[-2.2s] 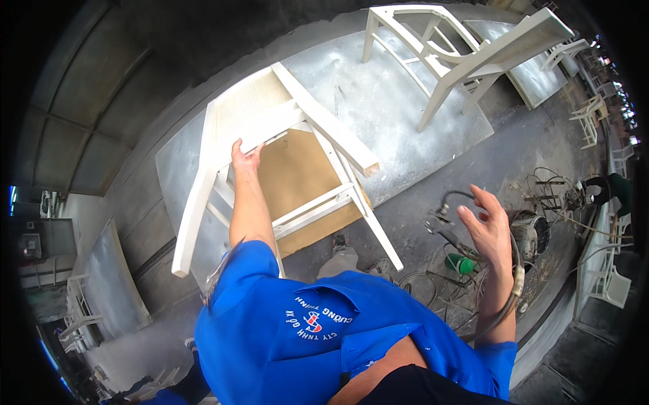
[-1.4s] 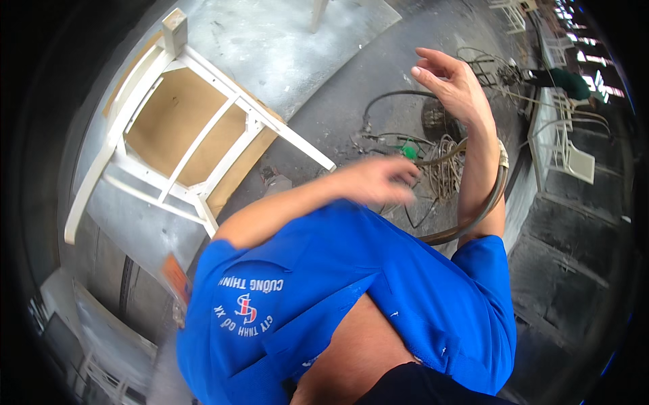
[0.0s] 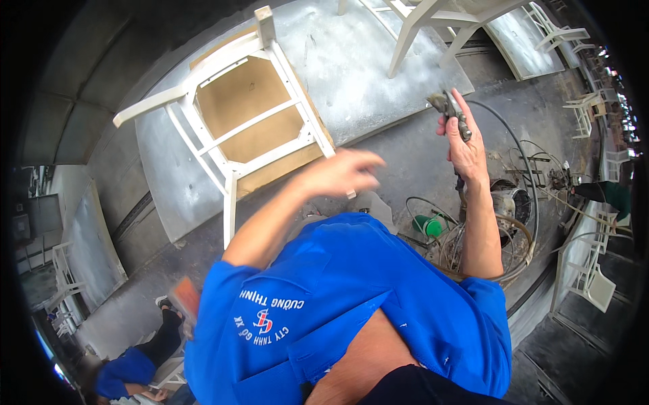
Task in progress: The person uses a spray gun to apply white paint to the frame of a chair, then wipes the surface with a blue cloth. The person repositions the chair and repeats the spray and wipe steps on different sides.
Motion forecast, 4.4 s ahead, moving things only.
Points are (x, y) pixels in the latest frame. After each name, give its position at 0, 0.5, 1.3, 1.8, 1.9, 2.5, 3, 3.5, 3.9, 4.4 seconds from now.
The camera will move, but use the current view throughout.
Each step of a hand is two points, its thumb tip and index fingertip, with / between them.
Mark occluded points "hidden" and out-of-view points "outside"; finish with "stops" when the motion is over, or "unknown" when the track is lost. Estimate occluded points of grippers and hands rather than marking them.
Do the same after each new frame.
white wooden chair: (243, 116) (243, 116) (246, 105) (247, 110) (248, 108) (245, 102) (244, 100) (240, 98) (235, 97) (231, 95)
spray gun with hose: (451, 111) (385, 31) (267, 9) (226, 19) (223, 19) (217, 20) (248, 8) (215, 10) outside (221, 24)
left hand: (369, 182)/(379, 164) (154, 78)/(138, 78) (119, 120)/(116, 131) (120, 117)/(117, 128) (120, 117)/(118, 127) (121, 118)/(118, 129) (123, 114)/(119, 124) stops
right hand: (448, 116)/(452, 92) (385, 30)/(379, 19) (259, 11)/(261, 4) (222, 22)/(220, 18) (219, 21)/(216, 17) (212, 23)/(210, 20) (241, 13)/(242, 8) (209, 14)/(205, 8) (207, 0)/outside (215, 29)/(214, 24)

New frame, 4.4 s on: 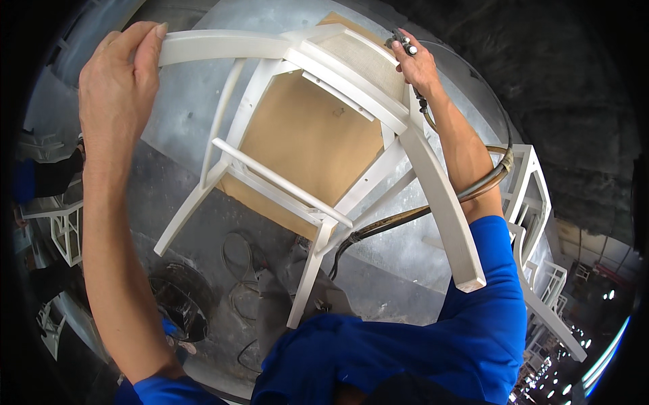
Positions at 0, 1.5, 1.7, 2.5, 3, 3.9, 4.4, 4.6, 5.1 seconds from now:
white wooden chair: (307, 134) (306, 154) (305, 158) (303, 153) stops
spray gun with hose: (403, 43) (434, 345) (408, 350) (394, 339) (406, 321) (381, 346) (304, 340) (286, 329) (294, 319)
left hand: (157, 29)/(152, 26) (183, 14)/(187, 2) (171, 37)/outside (175, 309)/(171, 299) (176, 307)/(171, 295) (174, 296)/(171, 286) (169, 253)/(170, 245) (147, 227)/(149, 221) (146, 207)/(149, 202)
right hand: (393, 42)/(400, 33) (434, 356)/(456, 328) (404, 356)/(426, 332) (390, 344)/(401, 321) (403, 328)/(412, 304) (375, 354)/(382, 331) (290, 340)/(312, 329) (274, 327)/(298, 318) (279, 312)/(317, 306)

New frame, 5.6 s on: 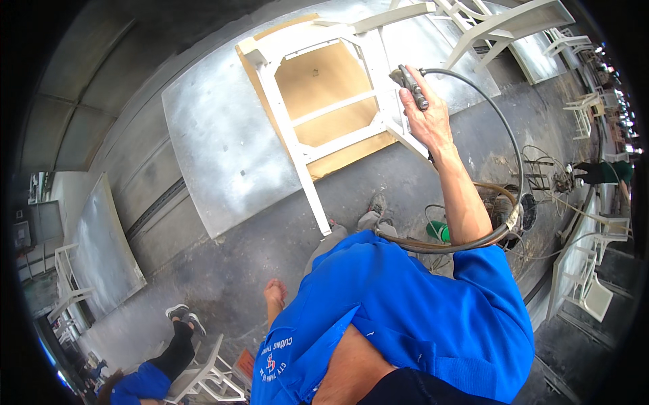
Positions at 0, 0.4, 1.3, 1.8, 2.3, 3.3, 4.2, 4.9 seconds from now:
spray gun with hose: (410, 86) (353, 63) (359, 48) outside (375, 52) (380, 45) (384, 152) (468, 101)
left hand: (276, 278)/(275, 277) (274, 271)/(273, 270) (271, 274)/(270, 272) (271, 275)/(271, 273) (266, 273)/(265, 271) (259, 270)/(258, 268) (261, 271)/(261, 269) (277, 273)/(276, 271)
right hand: (397, 88)/(404, 66) (342, 68)/(344, 46) (346, 52)/(350, 30) outside (362, 58)/(366, 36) (373, 57)/(378, 42) (373, 164)/(371, 133) (460, 85)/(458, 95)

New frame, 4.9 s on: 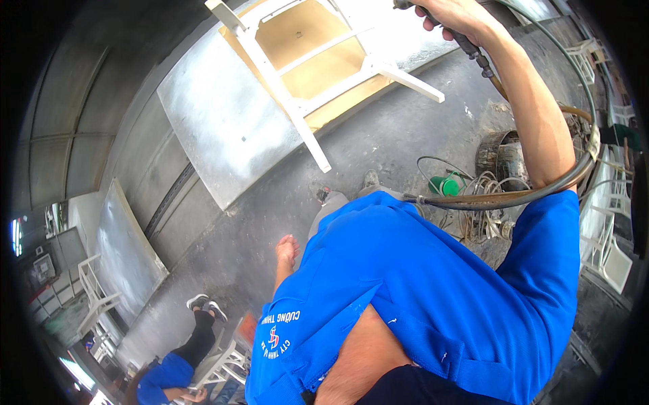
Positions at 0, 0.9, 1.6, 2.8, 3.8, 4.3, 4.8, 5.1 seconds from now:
spray gun with hose: (421, 8) (467, 65) (450, 87) (423, 118) (282, 153) (252, 133) (223, 129) (251, 161)
left hand: (290, 235)/(290, 234) (291, 234)/(290, 233) (308, 248)/(308, 248) (286, 252)/(283, 251) (252, 247)/(253, 246) (211, 244)/(213, 243) (220, 242)/(223, 241) (215, 239)/(218, 238)
right hand: outside/(412, 7) (459, 71)/(455, 48) (442, 93)/(442, 72) (414, 122)/(418, 102) (278, 171)/(276, 143) (246, 140)/(250, 115) (219, 137)/(219, 110) (244, 165)/(251, 141)

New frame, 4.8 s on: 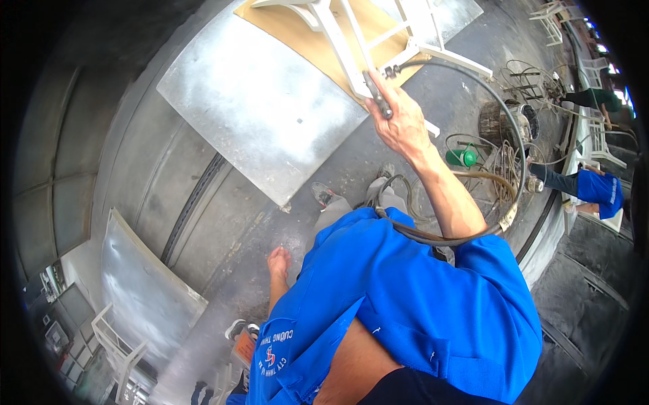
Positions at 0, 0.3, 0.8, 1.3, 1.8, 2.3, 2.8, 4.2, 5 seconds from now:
white wooden chair: (365, 32) (365, 32) (365, 32) (365, 32) (365, 32) (365, 32) (365, 32) (386, 23) (394, 15)
spray gun with hose: (377, 93) (387, 131) (389, 75) (406, 143) (441, 135) (483, 144) (516, 108) (540, 89) (547, 95)
left hand: (281, 247)/(281, 246) (275, 245)/(275, 244) (269, 250)/(269, 249) (277, 251)/(277, 250) (272, 249)/(272, 248) (301, 218)/(301, 218) (328, 187)/(327, 188) (402, 141)/(394, 146) (398, 137)/(397, 140)
right hand: (368, 102)/(371, 72) (379, 136)/(383, 111) (377, 85)/(386, 54) (396, 147)/(404, 122) (429, 146)/(443, 111) (474, 150)/(482, 122) (515, 120)/(510, 89) (542, 100)/(532, 76) (551, 110)/(536, 80)

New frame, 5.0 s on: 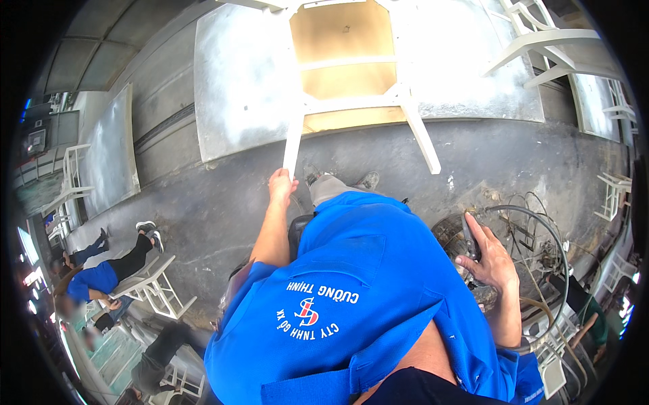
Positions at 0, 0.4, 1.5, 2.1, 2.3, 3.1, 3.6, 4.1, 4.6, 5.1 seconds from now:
white wooden chair: (343, 53) (347, 52) (374, 81) (362, 112) (356, 129) (332, 197) stops
spray gun with hose: (471, 241) (469, 255) (412, 222) (349, 207) (342, 210) (252, 274) (189, 280) (177, 269) (200, 286) (219, 244)
dark purple sanding pad: hidden hidden hidden hidden (240, 304) (240, 304) (240, 304) (240, 300) (272, 219) (279, 70)
left hand: (284, 167)/(289, 170) (283, 166)/(288, 168) (298, 140)/(295, 140) (291, 151)/(289, 146) (297, 151)/(296, 145) (324, 232)/(335, 228) (246, 294)/(252, 293) (246, 298)/(247, 294) (279, 207)/(282, 204) (284, 58)/(278, 53)
right hand: (456, 263)/(470, 212) (455, 278)/(471, 229) (389, 230)/(411, 218) (320, 211)/(335, 203) (313, 210)/(323, 208) (232, 259)/(255, 273) (183, 271)/(195, 286) (168, 262)/(180, 272) (190, 280)/(207, 289) (207, 242)/(231, 244)

